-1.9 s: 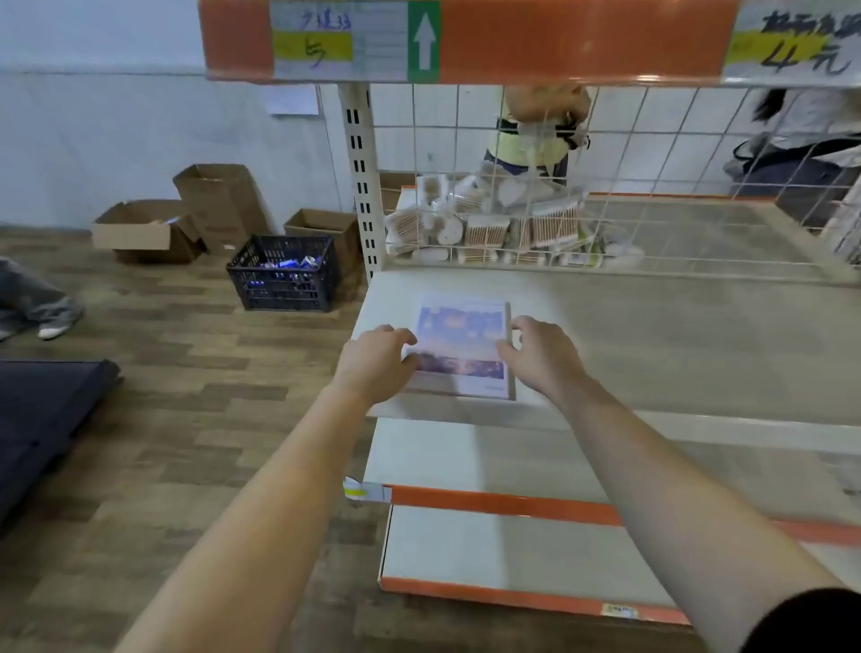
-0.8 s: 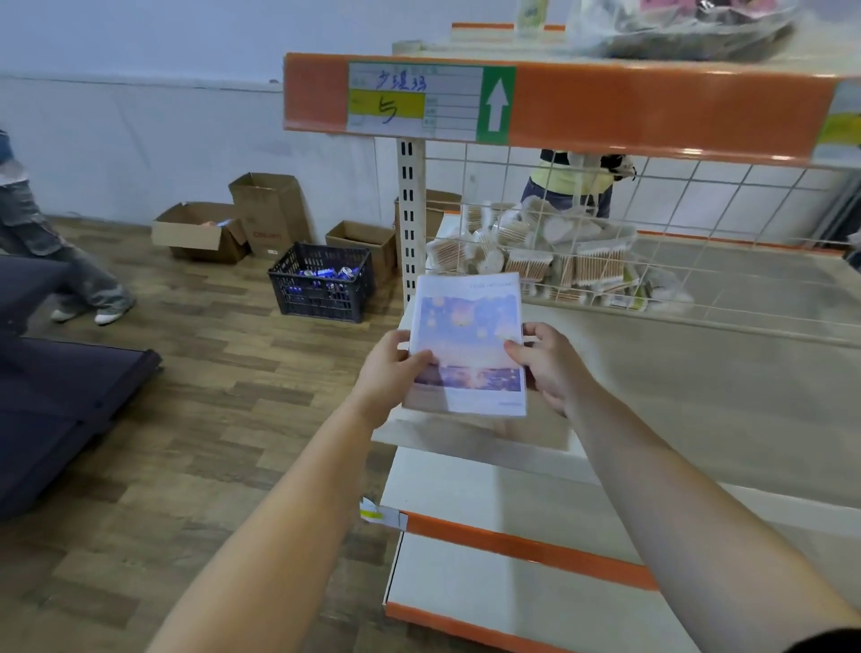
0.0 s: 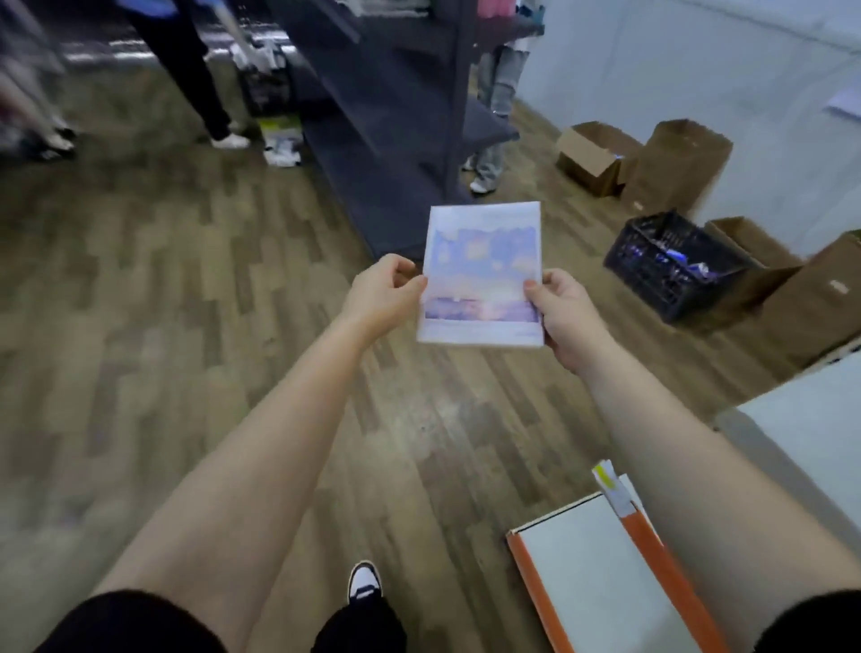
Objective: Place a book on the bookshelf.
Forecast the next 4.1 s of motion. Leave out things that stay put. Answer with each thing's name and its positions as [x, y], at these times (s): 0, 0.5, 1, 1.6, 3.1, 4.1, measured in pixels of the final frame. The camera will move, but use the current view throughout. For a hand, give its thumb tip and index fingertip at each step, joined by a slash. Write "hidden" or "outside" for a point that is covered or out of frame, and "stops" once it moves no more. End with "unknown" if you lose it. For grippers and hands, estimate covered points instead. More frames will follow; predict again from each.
small notebook with sunset lantern cover: [482, 273] [322, 216] [285, 124] [253, 75] outside outside
left hand: [422, 278]/[416, 272] [239, 231]/[230, 220] [213, 139]/[204, 129] [187, 82]/[180, 76] outside outside
right hand: [525, 286]/[526, 290] [355, 215]/[351, 217] [311, 118]/[307, 123] [273, 66]/[272, 74] outside outside

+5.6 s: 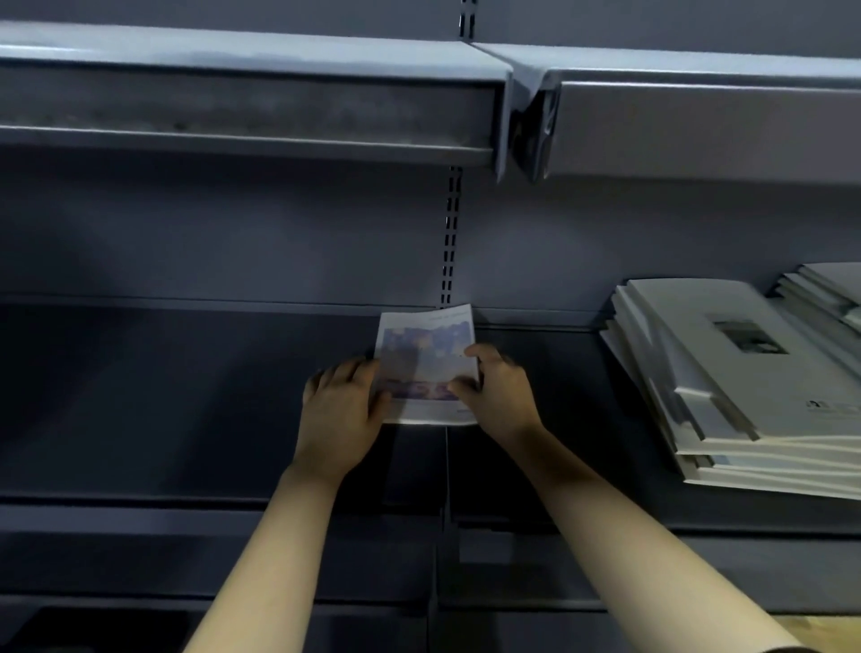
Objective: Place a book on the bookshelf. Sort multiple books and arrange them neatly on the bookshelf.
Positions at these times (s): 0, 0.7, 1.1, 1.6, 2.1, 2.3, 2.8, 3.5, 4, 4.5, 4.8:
large Time Memory notebook with seascape photo: [743, 350] [743, 350] [743, 350] [743, 350] [754, 353] [757, 353] [778, 347] [606, 321] [562, 352] [574, 407] [544, 405]
left hand: [382, 392]/[377, 362] [378, 397]/[373, 368] [401, 394]/[396, 362] [632, 363]/[620, 324] [769, 382]/[737, 337] [766, 380]/[736, 337] [772, 375]/[724, 330] [608, 361]/[612, 376] [555, 409]/[522, 385] [431, 432]/[424, 401] [430, 429]/[423, 395]
right hand: [454, 380]/[468, 348] [449, 380]/[459, 383] [491, 379]/[482, 372] [770, 336]/[765, 348] [821, 373]/[835, 396] [826, 377]/[848, 401] outside/[856, 331] [627, 359]/[610, 361] [617, 391]/[618, 361] [645, 411]/[638, 389] [617, 410]/[612, 397]

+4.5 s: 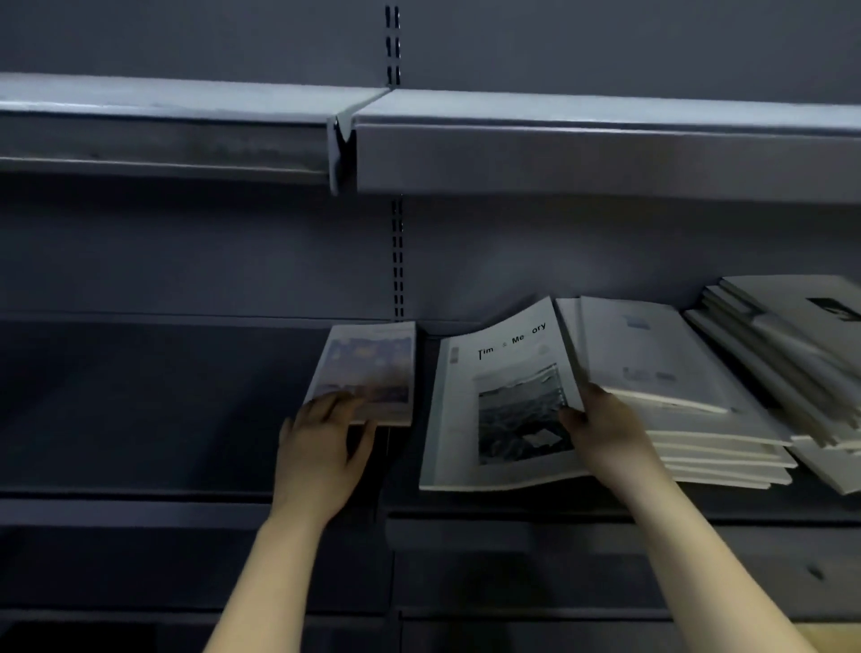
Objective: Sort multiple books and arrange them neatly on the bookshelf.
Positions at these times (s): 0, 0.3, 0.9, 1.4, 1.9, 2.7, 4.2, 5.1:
small notebook with sunset lantern cover: [365, 372] [365, 372] [319, 369] [313, 372] [313, 372] [313, 372] [313, 372] hidden
large Time Memory notebook with seascape photo: [503, 404] [478, 404] [433, 400] [455, 395] stops
small blue Fine Day notebook: [646, 350] [646, 350] [646, 350] [646, 350] [646, 350] [648, 347] [387, 338] [321, 370]
left hand: [367, 427]/[364, 399] [367, 424]/[364, 394] [357, 425]/[352, 398] [362, 432]/[358, 402] [362, 435]/[360, 411] [588, 387]/[572, 366] [388, 377]/[397, 376] [266, 422]/[259, 407]
right hand: [563, 405]/[562, 386] [541, 405]/[540, 395] [489, 404]/[481, 391] [513, 407]/[518, 403] [509, 409]/[528, 388] [676, 364]/[722, 365] [430, 353]/[416, 353] [348, 370]/[361, 385]

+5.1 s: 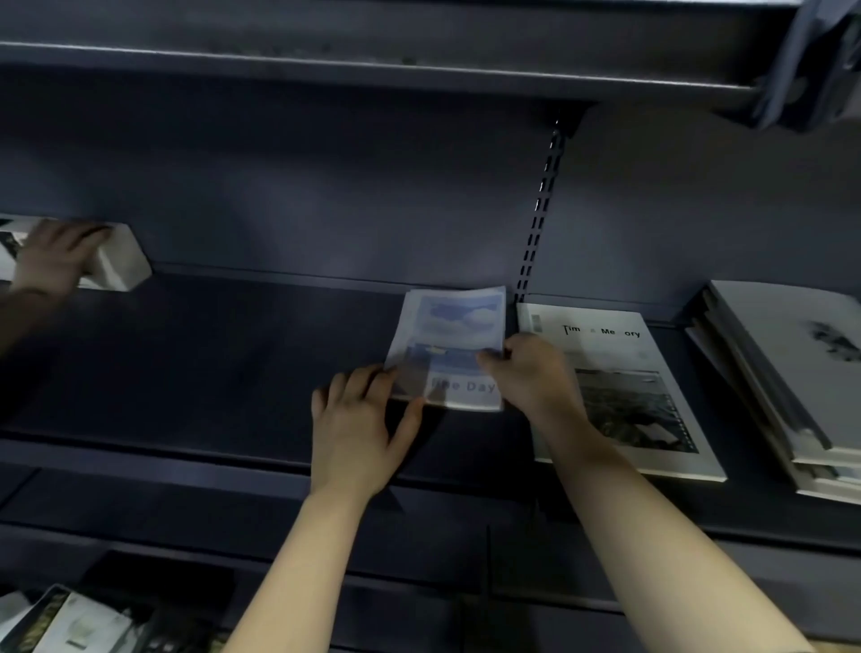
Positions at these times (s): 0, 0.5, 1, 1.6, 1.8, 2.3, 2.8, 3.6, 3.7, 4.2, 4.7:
large Time Memory notebook with photo collage: [807, 357] [807, 357] [807, 357] [807, 357] [807, 357] [810, 367] [840, 341] [612, 331] [618, 337] [595, 382] [598, 383]
left hand: [413, 402]/[393, 382] [414, 403]/[391, 381] [411, 404]/[390, 381] [578, 380]/[554, 350] [693, 396]/[665, 362] [842, 416]/[794, 385] outside [690, 391]/[677, 363] [663, 399]/[638, 374] [529, 421]/[505, 394] [527, 427]/[510, 400]
right hand: [486, 349]/[497, 366] [483, 340]/[502, 351] [484, 340]/[505, 348] [720, 325]/[711, 331] outside outside outside [689, 375]/[680, 358] [693, 371]/[691, 353] [678, 397]/[658, 379] [683, 400]/[666, 395]

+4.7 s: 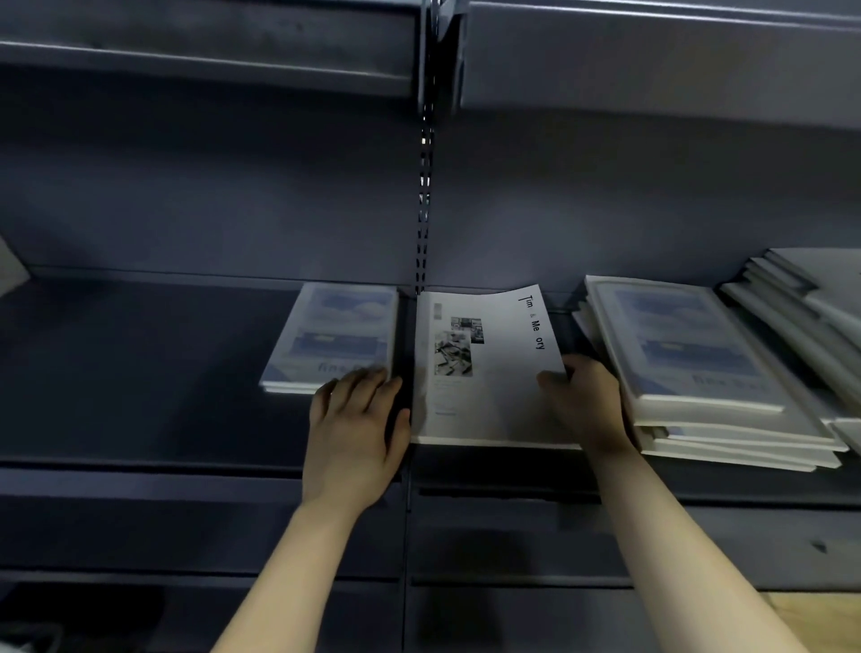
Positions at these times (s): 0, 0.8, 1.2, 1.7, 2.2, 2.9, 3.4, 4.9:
small blue Fine Day notebook: [683, 342] [683, 342] [683, 342] [683, 342] [683, 342] [679, 343] [684, 342] [370, 324]
left hand: [401, 411]/[392, 387] [398, 413]/[390, 389] [398, 412]/[390, 388] [397, 412]/[389, 387] [396, 409]/[388, 385] [585, 384]/[560, 361] [621, 391]/[590, 367] [286, 358]/[295, 348]
right hand: [553, 378]/[541, 374] [514, 453]/[532, 380] [521, 448]/[531, 378] [533, 451]/[531, 380] [530, 451]/[530, 379] [728, 357]/[755, 371] [716, 383]/[710, 362] [421, 344]/[422, 334]

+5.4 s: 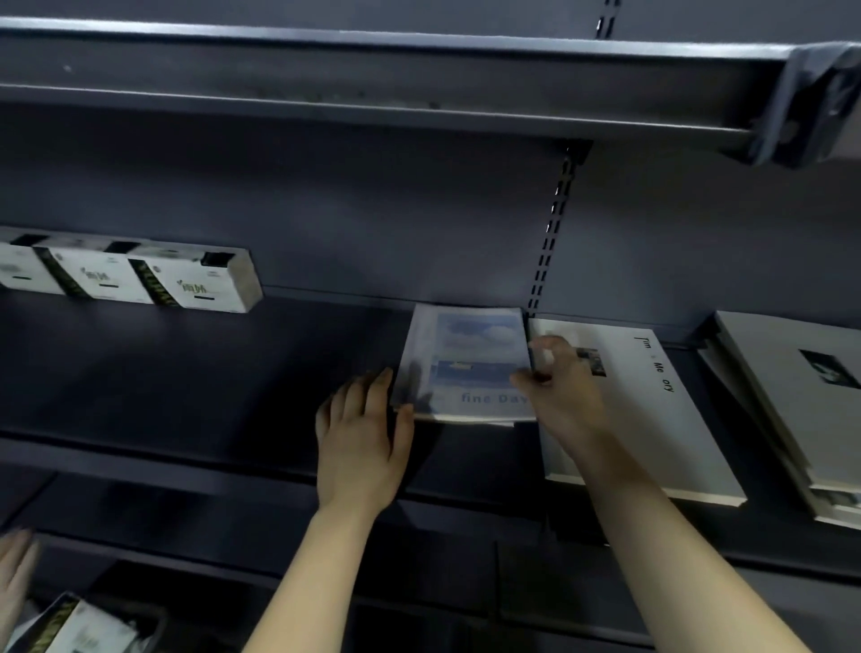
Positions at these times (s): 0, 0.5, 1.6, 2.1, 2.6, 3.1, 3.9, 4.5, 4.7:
large Time Memory notebook with tan spine: [814, 388] [814, 388] [814, 388] [814, 388] [814, 388] [780, 399] [713, 333] [613, 336] [613, 360]
left hand: [402, 405]/[386, 377] [406, 407]/[390, 377] [410, 409]/[390, 382] [412, 411]/[391, 380] [609, 411]/[587, 378] [821, 443]/[770, 407] [821, 420]/[799, 356] [696, 400]/[681, 381] [544, 385]/[523, 389]
right hand: [516, 368]/[526, 351] [492, 389]/[507, 359] [492, 423]/[501, 375] [489, 428]/[499, 377] [746, 368]/[733, 367] outside outside [738, 377]/[720, 369] [741, 377]/[724, 378]

